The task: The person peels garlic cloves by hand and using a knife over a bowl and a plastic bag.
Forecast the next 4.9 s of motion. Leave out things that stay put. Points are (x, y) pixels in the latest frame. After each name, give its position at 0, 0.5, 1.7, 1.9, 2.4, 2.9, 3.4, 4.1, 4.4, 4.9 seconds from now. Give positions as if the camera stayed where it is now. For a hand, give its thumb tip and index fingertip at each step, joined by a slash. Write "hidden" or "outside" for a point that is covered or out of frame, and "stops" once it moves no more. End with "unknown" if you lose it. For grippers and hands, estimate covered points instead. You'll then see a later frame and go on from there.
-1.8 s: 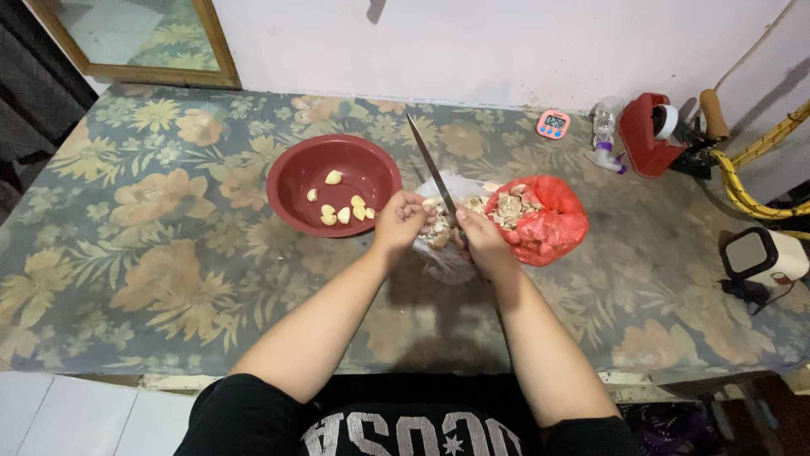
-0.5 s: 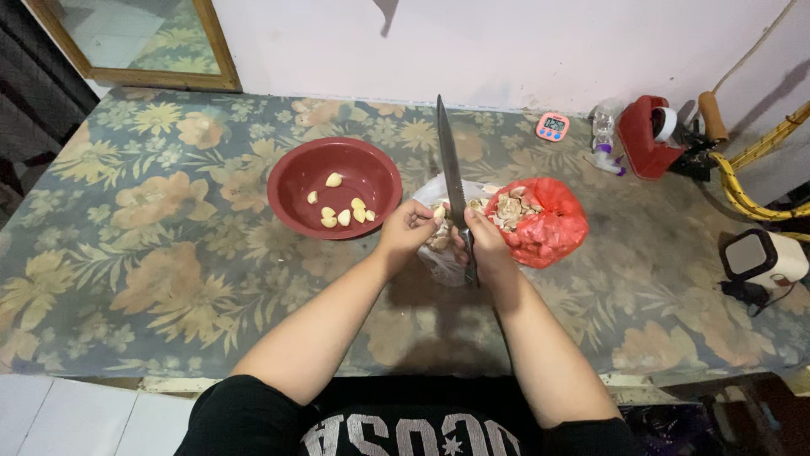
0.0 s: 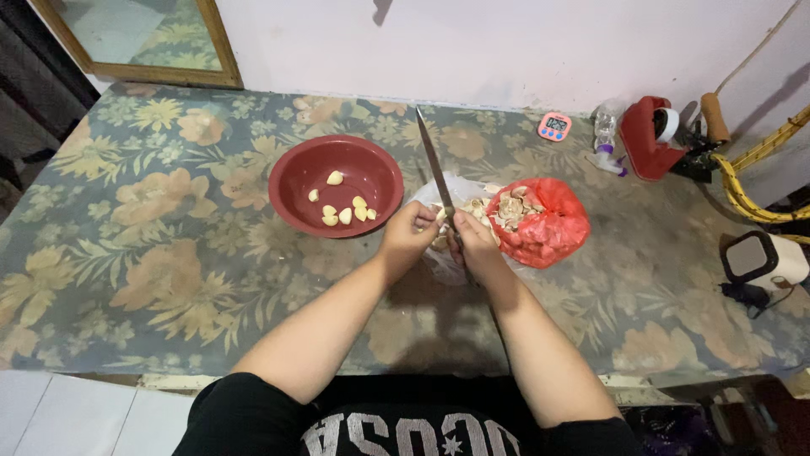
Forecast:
large kitchen knife: (437, 177) (448, 184) (467, 192) (484, 182) (471, 184) (520, 170) (498, 172) (433, 195) (429, 199) (415, 198)
garlic clove: (440, 215) (439, 212) hidden hidden (347, 190) stops
left hand: (439, 223)/(434, 219) (436, 216)/(435, 212) (375, 204)/(350, 197) (370, 221)/(369, 212) (426, 234)/(427, 220) (467, 256)/(468, 250) (448, 225)/(450, 207) (437, 221)/(439, 209) (430, 214)/(422, 201) (428, 218)/(431, 196)
right hand: (460, 214)/(443, 222) (465, 208)/(452, 224) (486, 198)/(477, 240) (478, 217)/(474, 222) (468, 217)/(473, 233) (505, 196)/(490, 206) (503, 194)/(477, 203) (455, 221)/(444, 207) (455, 224)/(443, 214) (448, 228)/(442, 213)

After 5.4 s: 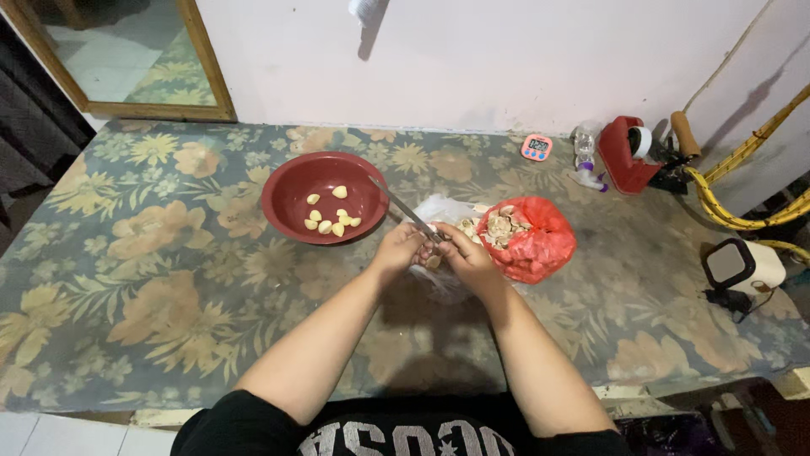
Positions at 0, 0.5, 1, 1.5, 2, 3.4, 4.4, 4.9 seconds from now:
large kitchen knife: (413, 217) (416, 215) (415, 219) (433, 198) (439, 205) (411, 221) (410, 215) (414, 225)
garlic clove: (429, 229) (432, 239) (430, 238) (443, 243) (432, 231) (425, 237) stops
left hand: (423, 235)/(427, 235) (428, 240)/(430, 246) (428, 239)/(430, 249) (445, 249)/(445, 262) (429, 240)/(437, 225) (424, 234)/(430, 222) (427, 241)/(431, 230) (426, 242)/(435, 227)
right hand: (442, 245)/(437, 226) (445, 245)/(438, 232) (443, 248)/(437, 237) (457, 233)/(449, 239) (459, 231)/(452, 230) (444, 250)/(435, 230) stops

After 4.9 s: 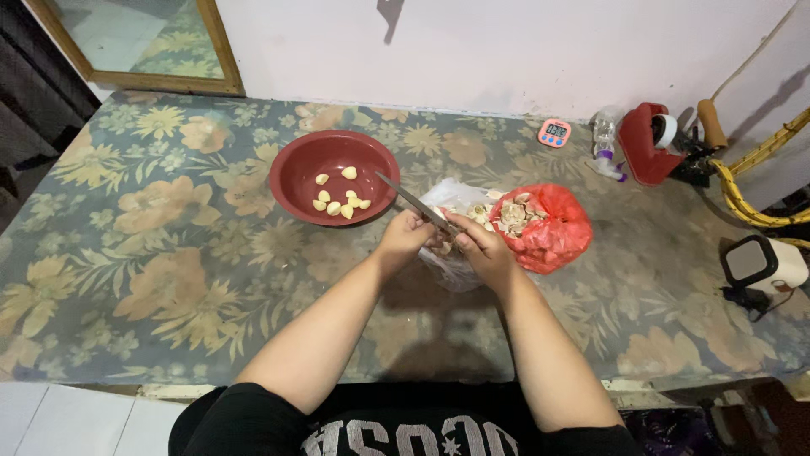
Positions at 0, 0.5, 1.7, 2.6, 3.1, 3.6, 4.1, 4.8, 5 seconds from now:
large kitchen knife: (424, 209) (427, 202) (429, 192) (451, 188) (455, 187) (452, 188) (445, 188) (460, 203) (467, 200)
garlic clove: (437, 220) (436, 219) (438, 218) (439, 219) (442, 221) (440, 217) (432, 217) (323, 177) (321, 183)
left hand: (436, 227)/(446, 212) (434, 220)/(440, 214) (436, 224)/(439, 212) (438, 221)/(439, 216) (434, 221)/(437, 219) (437, 220)/(436, 213) (429, 218)/(439, 211) (336, 172)/(331, 169) (322, 173)/(302, 164)
right hand: (458, 237)/(448, 216) (455, 229)/(445, 213) (459, 227)/(446, 211) (471, 212)/(448, 229) (477, 211)/(471, 251) (470, 212)/(455, 230) (465, 215)/(452, 229) (474, 217)/(468, 210) (479, 209)/(469, 210)

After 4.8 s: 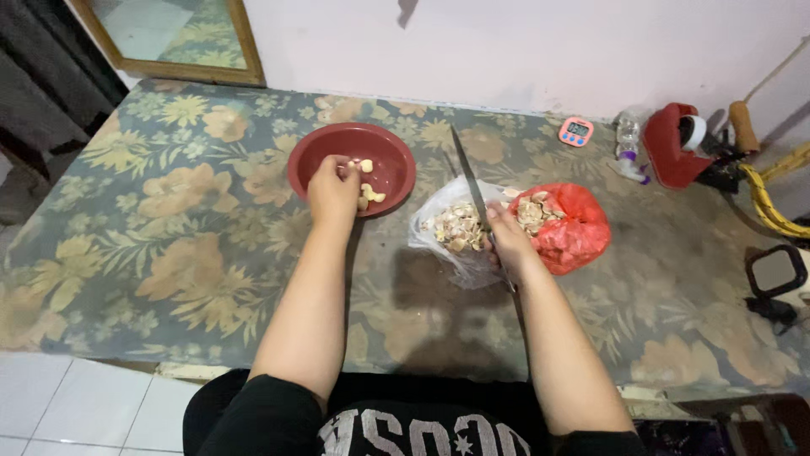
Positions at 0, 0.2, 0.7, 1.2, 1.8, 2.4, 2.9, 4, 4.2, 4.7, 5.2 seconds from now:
large kitchen knife: (478, 200) (485, 197) (502, 181) (485, 200) (514, 182) (472, 181) (470, 186) (439, 197) (440, 196) (454, 194) (438, 189)
garlic clove: (343, 168) (340, 175) (334, 190) stops
garlic clove: hidden hidden hidden hidden (488, 219) (461, 218) (456, 222) (451, 221) (449, 215) (446, 204) (449, 214)
left hand: (355, 164)/(350, 161) (342, 165)/(323, 155) (469, 257)/(479, 244) (457, 249)/(456, 243) (466, 237)/(471, 225) (458, 225)/(462, 213) (451, 219)/(456, 210) (447, 213)/(454, 210) (444, 212)/(458, 210) (444, 214)/(446, 201) (449, 218)/(459, 210)
right hand: (492, 215)/(486, 208) (497, 207)/(486, 208) (511, 209)/(501, 228) (496, 231)/(512, 225) (497, 222)/(493, 218) (479, 225)/(469, 231) (489, 212)/(469, 212) (472, 234)/(467, 216) (473, 233)/(464, 217) (478, 227)/(470, 216) (472, 231)/(463, 214)

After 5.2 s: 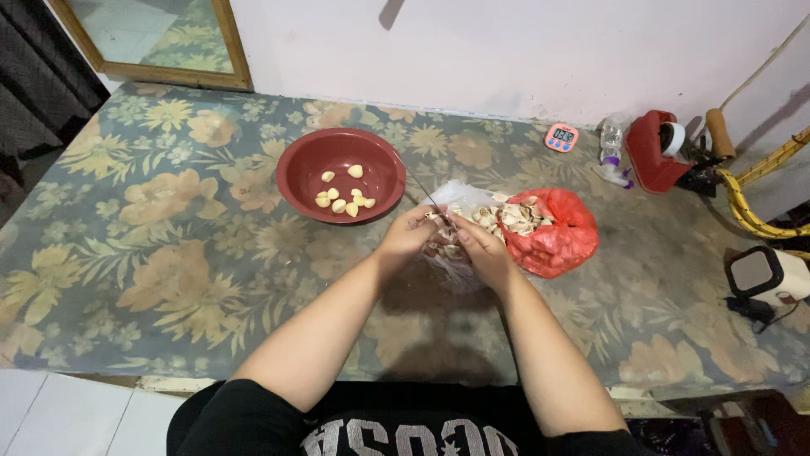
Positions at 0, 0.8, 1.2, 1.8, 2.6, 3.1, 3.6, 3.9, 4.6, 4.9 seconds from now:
large kitchen knife: (427, 194) (418, 197) (421, 200) (428, 200) (430, 203) (459, 183) (455, 187) (421, 204) (439, 201) (441, 204)
left hand: (437, 222)/(447, 214) (434, 221)/(441, 218) (436, 225)/(437, 218) (444, 230)/(442, 223) (433, 218)/(441, 229) (440, 229)/(447, 235) (433, 223)/(441, 216) (435, 219)/(444, 219) (436, 221)/(444, 223) (439, 223)/(440, 213)
right hand: (461, 235)/(451, 218) (457, 239)/(448, 216) (455, 238)/(450, 216) (454, 232)/(450, 221) (458, 236)/(451, 226) (476, 217)/(466, 215) (477, 216)/(482, 200) (458, 239)/(449, 220) (462, 231)/(451, 221) (462, 229)/(451, 220)

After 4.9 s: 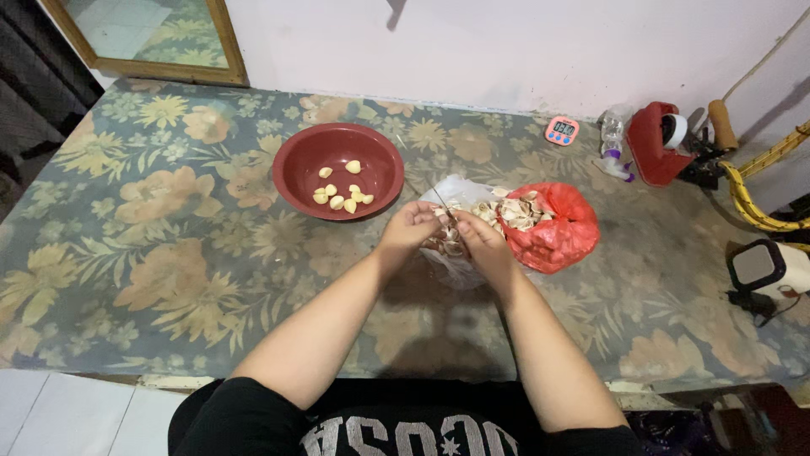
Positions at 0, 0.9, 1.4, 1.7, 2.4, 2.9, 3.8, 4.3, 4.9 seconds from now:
large kitchen knife: (440, 200) (435, 192) (449, 192) (451, 194) (448, 188) (435, 185) (454, 194) (448, 192) (485, 187)
garlic clove: (440, 213) (442, 216) (443, 216) (441, 215) (442, 217) (445, 220) (446, 219) (436, 220) (343, 169)
left hand: (438, 219)/(439, 209) (439, 222)/(441, 216) (440, 223)/(446, 211) (431, 221)/(437, 205) (439, 226)/(444, 214) (445, 226)/(447, 218) (441, 228)/(445, 221) (437, 226)/(436, 214) (358, 162)/(345, 154)
right hand: (461, 225)/(451, 216) (463, 228)/(448, 218) (472, 218)/(452, 218) (472, 218)/(454, 226) (472, 219)/(456, 213) (465, 222)/(447, 215) (471, 212)/(457, 228) (468, 215)/(451, 226) (501, 205)/(493, 233)

